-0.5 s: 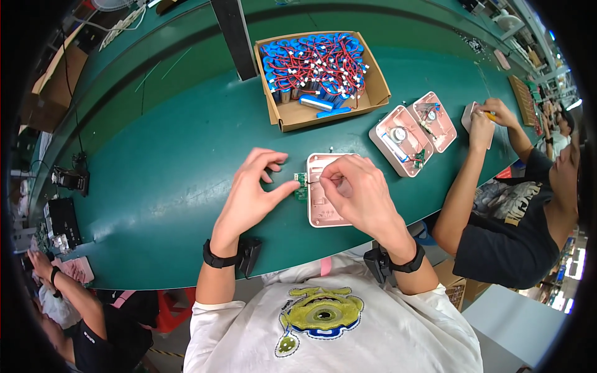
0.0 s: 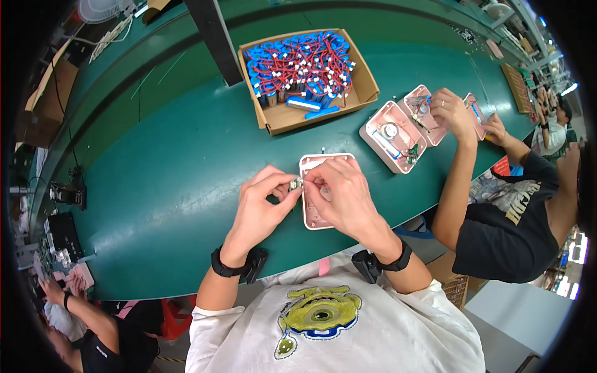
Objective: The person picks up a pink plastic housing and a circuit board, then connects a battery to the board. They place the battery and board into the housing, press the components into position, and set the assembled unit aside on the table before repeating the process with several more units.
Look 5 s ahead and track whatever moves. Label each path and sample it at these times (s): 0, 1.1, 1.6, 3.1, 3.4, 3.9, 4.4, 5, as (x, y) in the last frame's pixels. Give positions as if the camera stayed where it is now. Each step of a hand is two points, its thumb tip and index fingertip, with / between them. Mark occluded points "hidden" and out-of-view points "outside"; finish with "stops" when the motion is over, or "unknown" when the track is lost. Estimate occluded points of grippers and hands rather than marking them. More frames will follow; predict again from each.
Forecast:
blue battery with red lead: (322, 113) (322, 113) (322, 113) (346, 104) (344, 142) (324, 158) (331, 163) (329, 167)
right hand: (309, 186)/(314, 181) (313, 186)/(310, 182) (311, 188)/(311, 183) (364, 81)/(356, 74) (370, 93)/(357, 85) (346, 137)/(337, 142) (347, 171)/(343, 167) (323, 188)/(326, 183)

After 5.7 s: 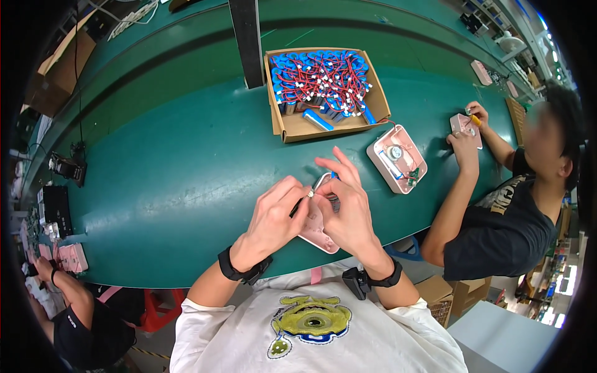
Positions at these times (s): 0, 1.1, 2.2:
small green circuit board: (309, 195) hidden (283, 230)
blue battery with red lead: (334, 177) (329, 187) (321, 193)
left hand: (305, 199)/(309, 191) (299, 207)/(304, 196) (281, 208)/(285, 199)
right hand: (323, 199)/(322, 200) (340, 216)/(343, 195) (318, 203)/(320, 185)

